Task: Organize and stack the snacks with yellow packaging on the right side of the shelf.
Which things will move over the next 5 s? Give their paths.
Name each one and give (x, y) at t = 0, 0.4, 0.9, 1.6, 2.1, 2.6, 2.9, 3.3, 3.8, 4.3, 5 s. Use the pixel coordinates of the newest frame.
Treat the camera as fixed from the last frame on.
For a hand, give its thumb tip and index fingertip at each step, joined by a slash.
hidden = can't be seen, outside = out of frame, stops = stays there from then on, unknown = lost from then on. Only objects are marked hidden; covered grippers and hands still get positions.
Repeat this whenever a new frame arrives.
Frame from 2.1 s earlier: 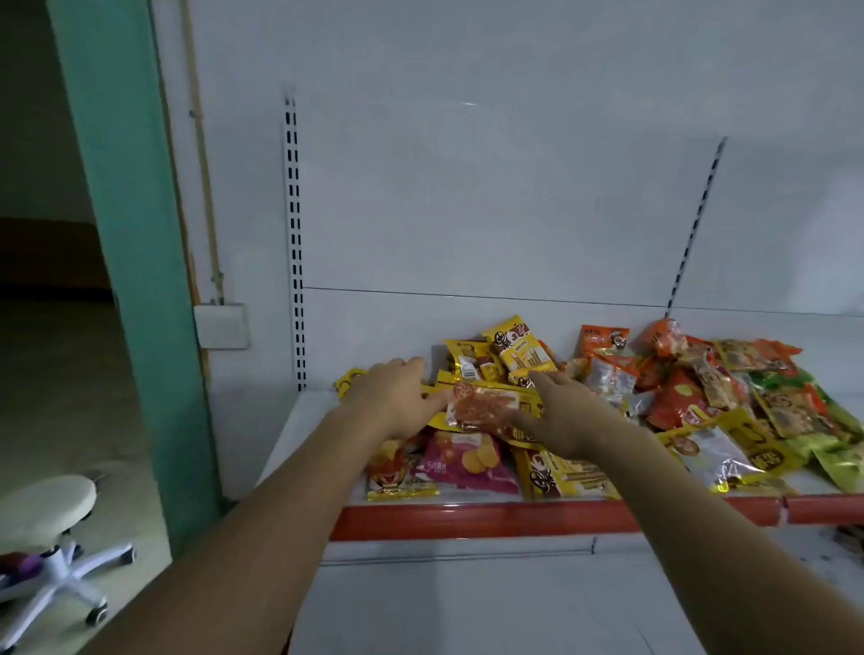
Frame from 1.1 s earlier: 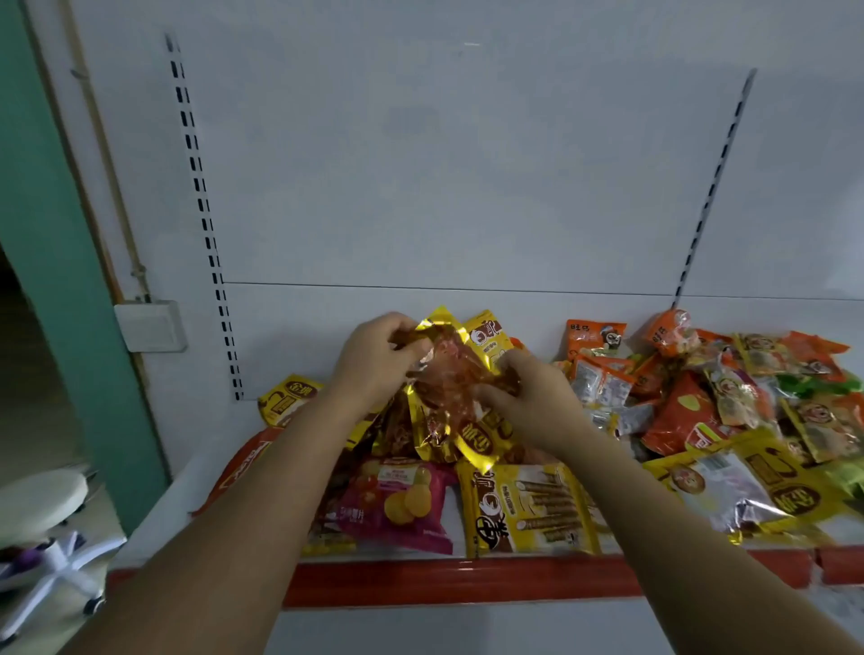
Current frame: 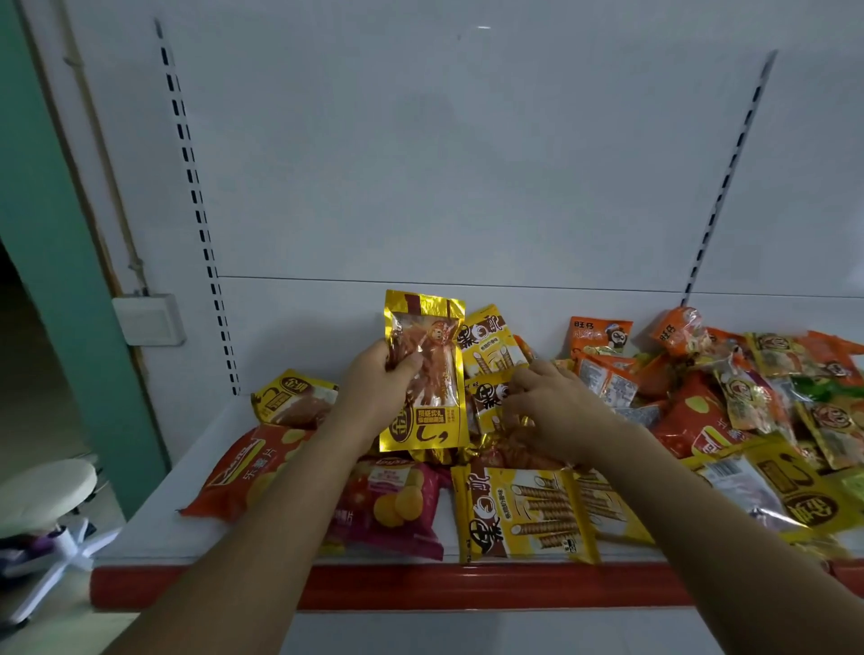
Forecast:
yellow meat snack pouch: (424, 371) (415, 364) (321, 322) (171, 361) (185, 363) (194, 345) (244, 323) (247, 323) (239, 331) (250, 330) (298, 296)
yellow meat snack pouch: (506, 450) (504, 354) (371, 347) (218, 381) (225, 390) (241, 370) (258, 322) hidden hidden hidden hidden
yellow meat snack pouch: (297, 401) (297, 401) (297, 401) (321, 403) (325, 403) (334, 310) (321, 338) (311, 349) (308, 359) (317, 361) (372, 338)
yellow meat snack pouch: (402, 373) (402, 373) (402, 373) (402, 373) (402, 373) (402, 373) (402, 373) (409, 397) (401, 368) (393, 340) (352, 403)
left hand: (416, 346)/(419, 348) (405, 338)/(414, 331) (360, 331)/(358, 326) (213, 363)/(217, 359) (221, 371)/(225, 368) (239, 353)/(236, 347) (294, 322)/(298, 323) (298, 331)/(287, 325) (293, 341)/(279, 339) (303, 344)/(290, 339) (344, 306)/(353, 299)
right hand: (507, 432)/(501, 417) (532, 337)/(543, 344) (430, 341)/(432, 343) (318, 401)/(343, 382) (308, 400)/(335, 379) (323, 312)/(340, 327) (304, 344)/(337, 364) (409, 372)/(406, 364) (394, 392)/(407, 394) (392, 351)/(403, 358) (361, 350)/(385, 308)

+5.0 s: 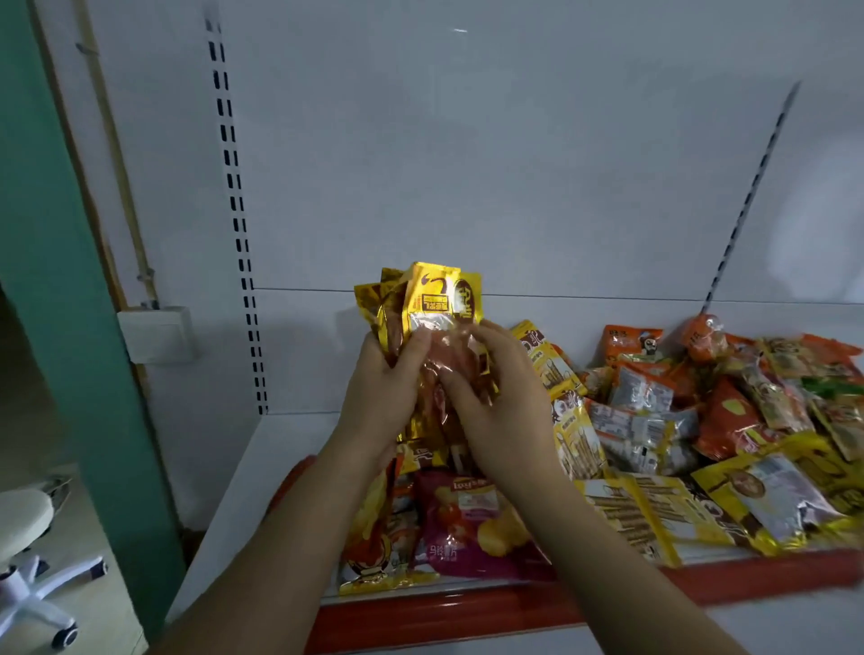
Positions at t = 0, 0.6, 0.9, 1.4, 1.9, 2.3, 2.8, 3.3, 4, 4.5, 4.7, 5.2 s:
yellow meat snack pouch: (443, 354) (828, 410) outside outside outside outside outside outside outside outside outside hidden
left hand: (426, 323)/(424, 315) (794, 351)/(728, 340) outside outside outside outside outside outside outside outside outside outside
right hand: (448, 369)/(468, 324) (803, 421)/(846, 375) outside outside outside outside outside outside outside outside outside outside

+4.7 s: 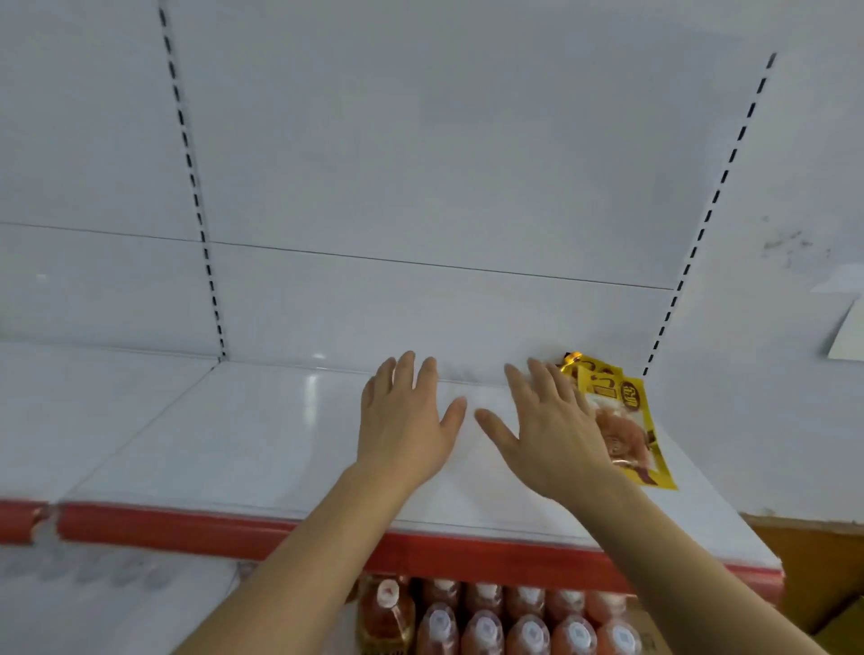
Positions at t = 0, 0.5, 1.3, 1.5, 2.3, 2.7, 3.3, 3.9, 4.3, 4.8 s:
left hand: (459, 389)/(427, 348) outside outside outside outside outside outside outside outside outside
right hand: (481, 405)/(511, 359) outside/(75, 365) outside outside outside outside outside outside outside outside

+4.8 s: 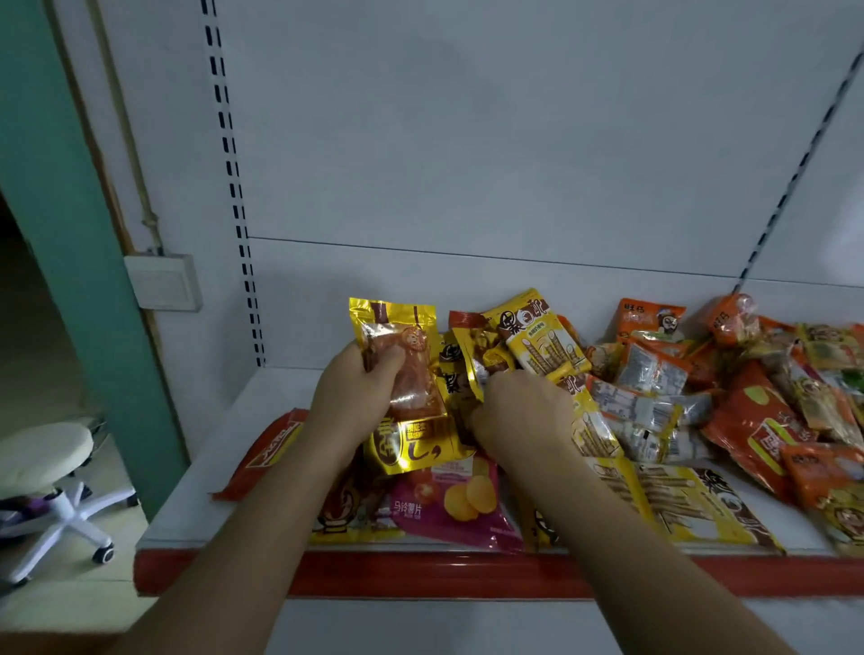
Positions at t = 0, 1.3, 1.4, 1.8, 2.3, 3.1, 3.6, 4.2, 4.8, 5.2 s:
yellow meat snack pouch: (406, 385) (816, 390) outside outside outside outside outside outside outside hidden
yellow meat snack pouch: (486, 365) outside outside outside outside outside outside outside outside hidden
left hand: (397, 341)/(400, 358) outside/(862, 391) outside outside outside outside outside outside outside outside
right hand: (483, 395)/(495, 405) outside outside outside outside outside outside outside outside outside

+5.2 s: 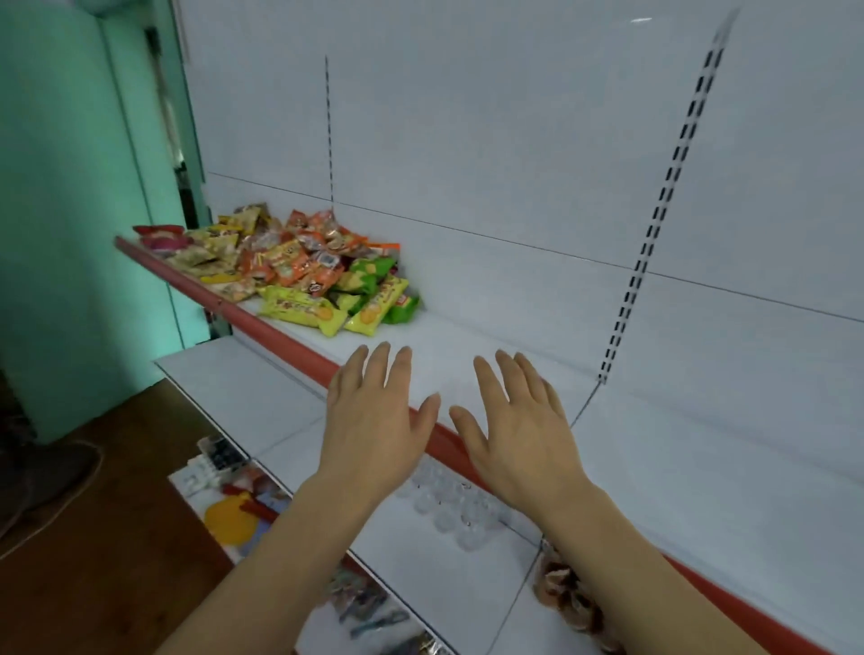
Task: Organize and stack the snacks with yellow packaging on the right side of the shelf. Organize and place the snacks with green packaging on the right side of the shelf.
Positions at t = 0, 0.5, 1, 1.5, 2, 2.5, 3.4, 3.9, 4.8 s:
light green snack bar pack: (302, 312) (302, 312) (299, 312) (325, 261) (309, 276) (286, 252) (291, 264) (294, 271) (697, 444)
light green snack bar pack: (377, 305) (377, 305) (377, 305) (377, 305) (382, 295) (297, 254) (246, 269) (277, 294) (696, 467)
light green snack bar pack: (290, 296) (290, 296) (290, 296) (290, 296) (290, 296) (290, 296) (294, 280) (303, 261) (760, 444)
left hand: (432, 392)/(401, 352) (275, 296)/(256, 272) (279, 294)/(281, 289) (295, 254)/(311, 259) (317, 256)/(317, 262) (284, 228)/(318, 247) (254, 249)/(262, 242) (304, 262)/(317, 245) (743, 399)/(728, 426)
right hand: (460, 404)/(484, 368) (289, 297)/(311, 272) (289, 324)/(314, 309) (309, 276)/(328, 271) (364, 310)/(382, 320) (273, 267)/(310, 256) (291, 289)/(314, 285) (303, 264)/(324, 259) (753, 435)/(803, 424)

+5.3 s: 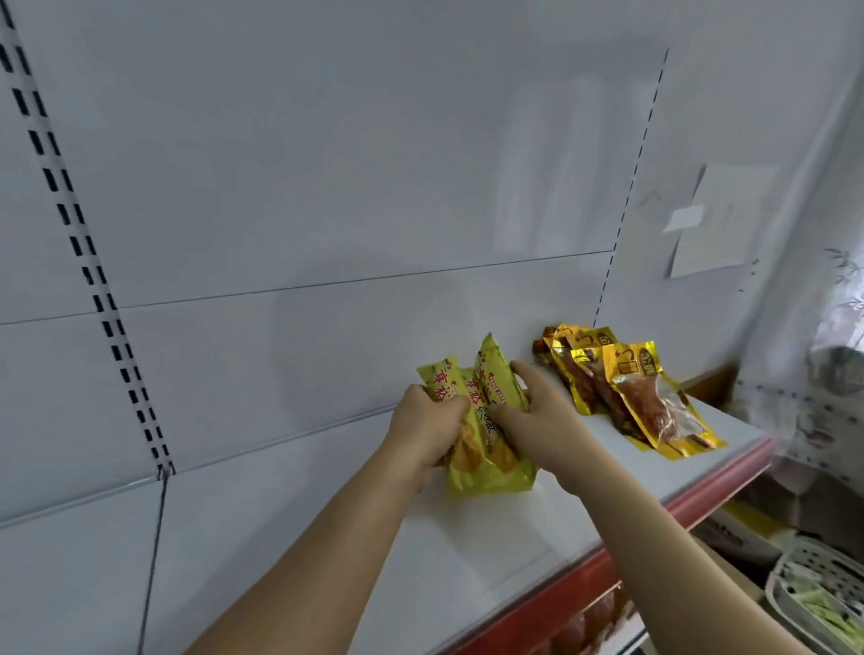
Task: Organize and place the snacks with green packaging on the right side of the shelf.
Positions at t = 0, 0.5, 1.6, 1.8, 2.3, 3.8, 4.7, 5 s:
light green snack bar pack: (462, 425) (493, 405) (481, 419) (481, 419) hidden hidden hidden hidden
light green snack bar pack: (486, 432) (515, 400) (511, 409) (511, 409) hidden hidden hidden hidden
light green snack bar pack: (501, 398) (519, 371) (534, 395) (534, 395) hidden hidden hidden hidden
left hand: (467, 399)/(462, 405) (491, 373)/(459, 370) (359, 438)/(288, 393) (90, 608)/outside unknown
right hand: (488, 405)/(499, 362) (516, 396)/(511, 382) (382, 446)/(376, 381) (137, 629)/(157, 491) unknown

